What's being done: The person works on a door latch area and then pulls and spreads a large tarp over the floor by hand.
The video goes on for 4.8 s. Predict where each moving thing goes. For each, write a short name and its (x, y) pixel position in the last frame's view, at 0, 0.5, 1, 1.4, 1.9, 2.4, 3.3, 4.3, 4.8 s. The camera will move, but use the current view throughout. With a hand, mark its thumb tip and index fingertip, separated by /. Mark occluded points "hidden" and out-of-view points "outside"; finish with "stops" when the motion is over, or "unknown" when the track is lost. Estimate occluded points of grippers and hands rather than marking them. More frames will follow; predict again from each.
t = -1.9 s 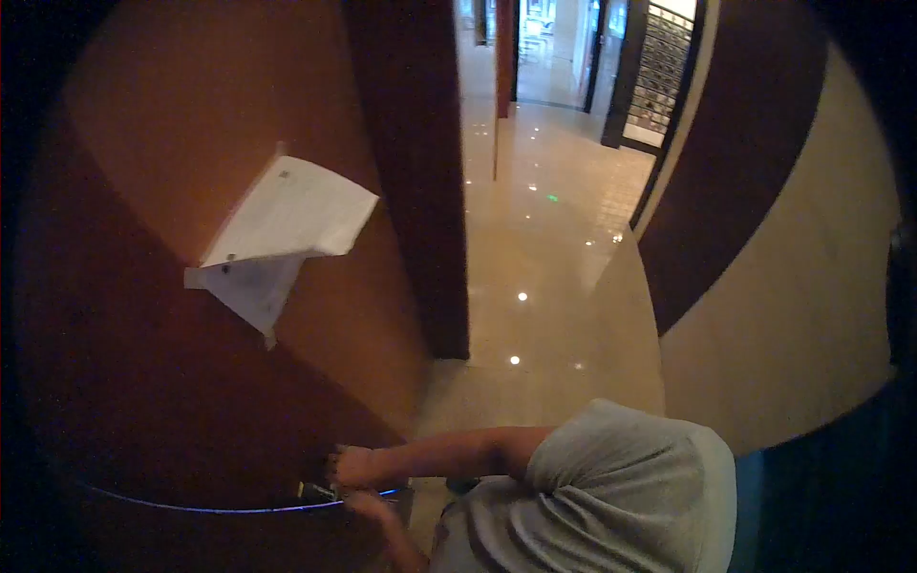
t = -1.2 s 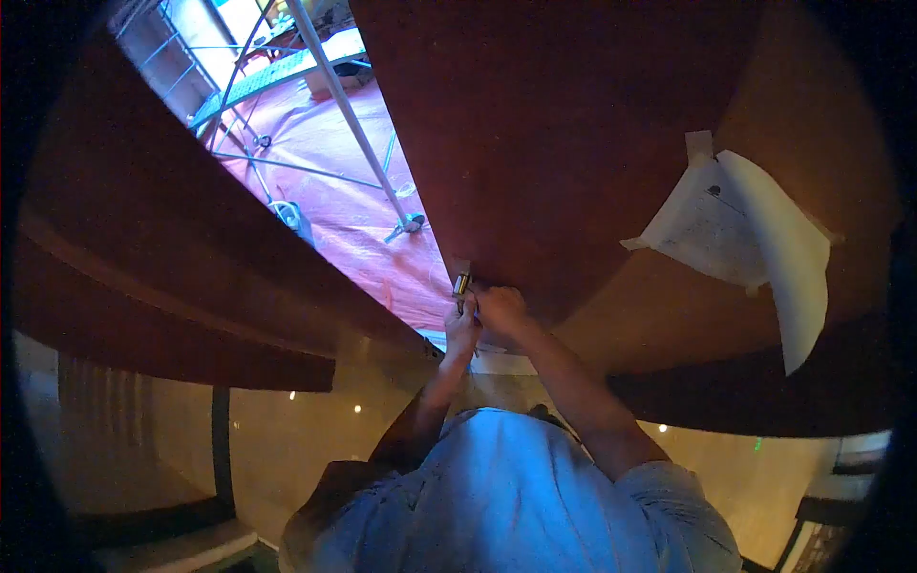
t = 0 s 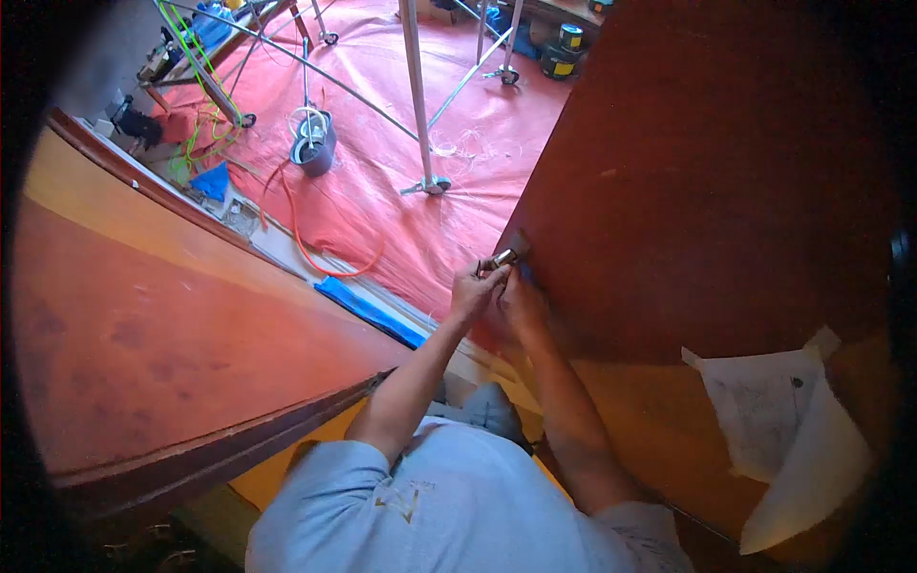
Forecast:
brown and orange wooden door: (709, 272) (755, 238) (780, 287) (687, 333) (664, 395) (571, 451) (496, 513) (530, 542) (530, 542)
left hand: (506, 264)/(503, 263) (535, 246)/(529, 248) (544, 166)/(547, 183) (596, 222)/(599, 228) (567, 236)/(572, 246) (486, 295)/(498, 302) (433, 362)/(444, 364) (474, 152)/(464, 159) (492, 156)/(487, 159)
right hand: (506, 283)/(513, 265) (527, 260)/(539, 241) (552, 258)/(553, 250) (546, 236)/(559, 229) (534, 278)/(536, 289) (403, 280)/(403, 285) (382, 317)/(379, 318) (492, 271)/(491, 274) (532, 259)/(529, 264)

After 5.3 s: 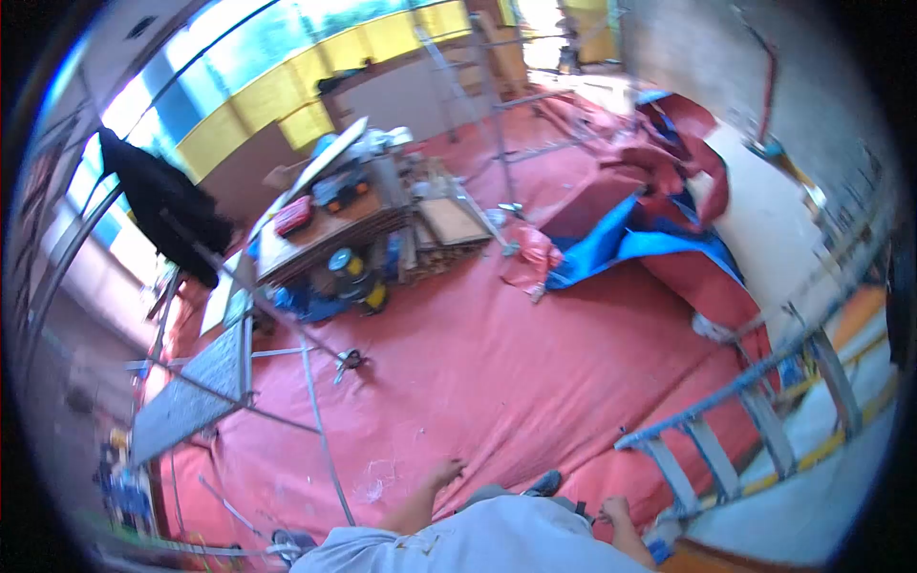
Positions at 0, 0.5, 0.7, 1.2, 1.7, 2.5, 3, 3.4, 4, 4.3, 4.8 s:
left hand: (466, 460)/(464, 462) (476, 457)/(478, 462) (471, 476)/(471, 480) (513, 349)/(513, 357) (512, 338)/(512, 347) (598, 241)/(598, 250) (595, 266)/(592, 271) (623, 185)/(622, 190) (623, 240)/(622, 244) (638, 210)/(638, 217) (653, 121)/(656, 125)
right hand: (603, 499)/(600, 502) (631, 458)/(627, 460) (627, 479)/(624, 483) (636, 423)/(633, 429) (636, 370)/(636, 374) (695, 291)/(697, 297) (703, 305)/(703, 310) (702, 252)/(701, 256) (719, 228)/(717, 232) (724, 218)/(722, 222) (712, 223)/(710, 226)

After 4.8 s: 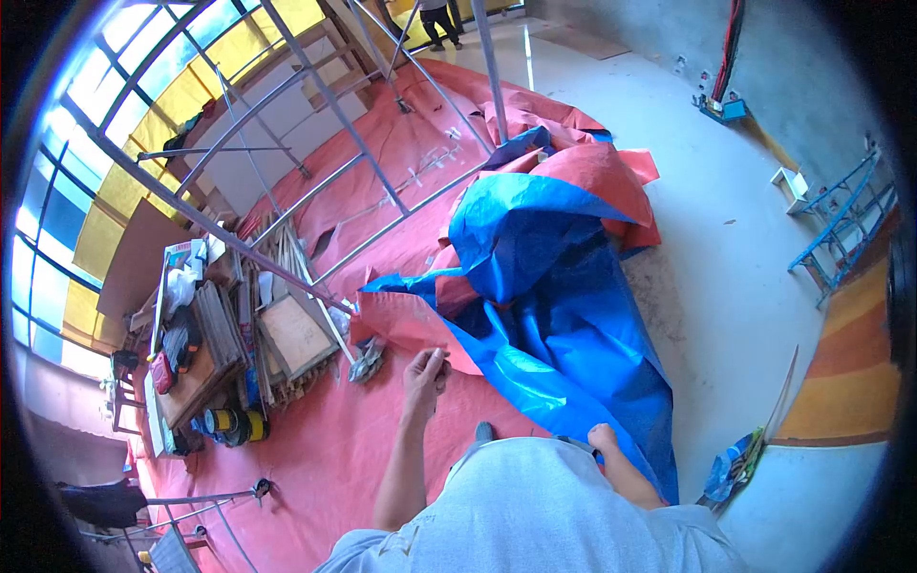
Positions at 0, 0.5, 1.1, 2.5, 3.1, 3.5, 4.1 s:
left hand: (438, 351)/(447, 355) outside (433, 526)/(476, 507) (485, 435)/(482, 440) (467, 459)/(466, 461) (467, 458)/(464, 460) (474, 450)/(474, 452)
right hand: (594, 429)/(592, 427) (604, 442)/(602, 444) (600, 441)/(600, 444) (611, 438)/(609, 442) (602, 423)/(606, 425) (597, 418)/(599, 421) (613, 428)/(609, 431)

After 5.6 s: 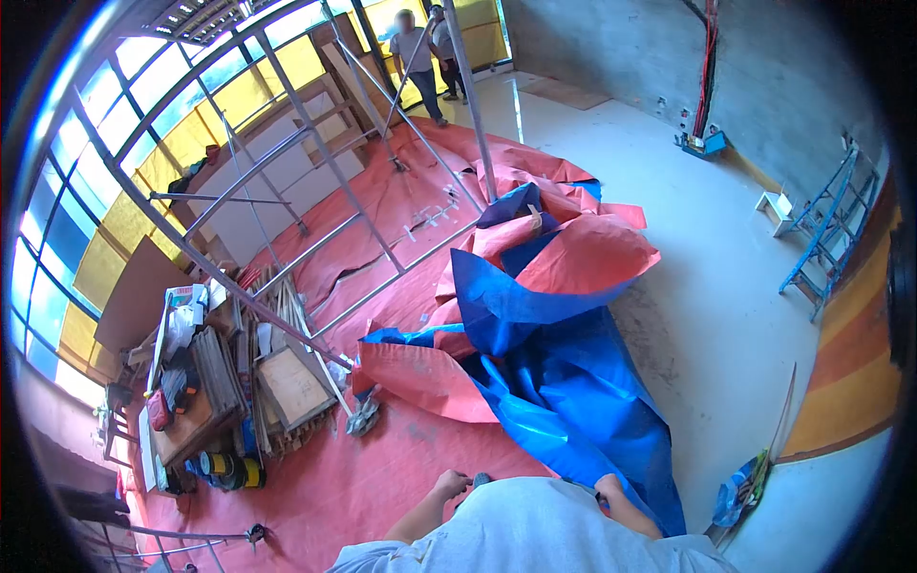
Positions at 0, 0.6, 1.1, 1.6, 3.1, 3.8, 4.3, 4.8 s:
left hand: (471, 478)/(469, 479) (472, 480)/(471, 479) (474, 472)/(472, 472) (473, 468)/(472, 468) (576, 410)/(570, 414) (579, 389)/(575, 386) (613, 297)/(611, 301) (630, 277)/(628, 282)
right hand: (602, 482)/(600, 487) (602, 482)/(601, 483) (601, 506)/(600, 507) (575, 525)/(576, 531) (662, 463)/(659, 467) (664, 470)/(663, 476) (717, 339)/(716, 343) (751, 343)/(750, 347)

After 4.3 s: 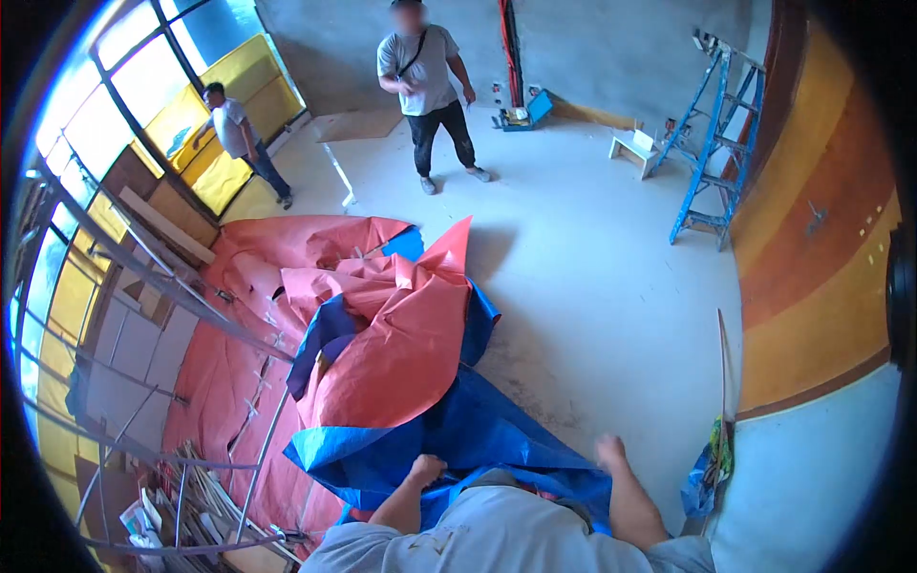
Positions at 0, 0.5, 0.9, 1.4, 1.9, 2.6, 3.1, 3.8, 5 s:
left hand: (444, 463)/(443, 467) (455, 429)/(455, 434) (492, 408)/(493, 409) (576, 289)/(573, 297) (578, 357)/(575, 363) (656, 418)/(653, 421) (695, 415)/(699, 411) (742, 403)/(746, 400) (741, 412)/(743, 412)
right hand: (597, 443)/(597, 446) (648, 413)/(650, 415) (623, 395)/(626, 396) (650, 234)/(649, 236) (641, 325)/(643, 325) (635, 280)/(633, 284) (681, 297)/(677, 298) (700, 315)/(697, 316) (697, 324)/(696, 323)

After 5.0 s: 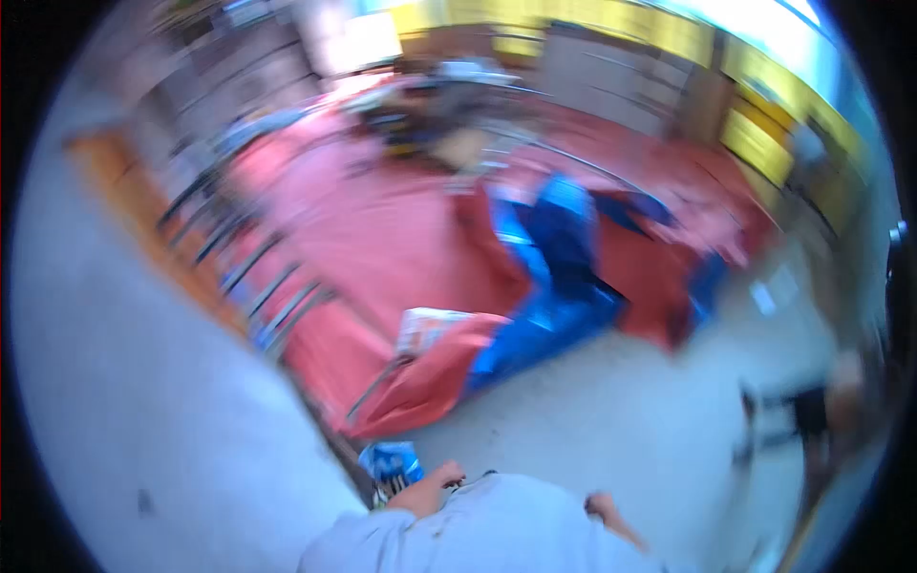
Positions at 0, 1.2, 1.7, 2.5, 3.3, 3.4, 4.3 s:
left hand: (466, 474)/(462, 478) (527, 449)/(520, 444) (483, 441)/(480, 443) (470, 456)/(472, 451) (480, 452)/(480, 462) (480, 454)/(479, 465) (499, 446)/(502, 448)
right hand: (583, 499)/(583, 501) (558, 553)/(559, 551) (584, 525)/(582, 525) (588, 502)/(586, 503) (594, 506)/(591, 508) (594, 506)/(591, 507) (592, 518)/(589, 519)

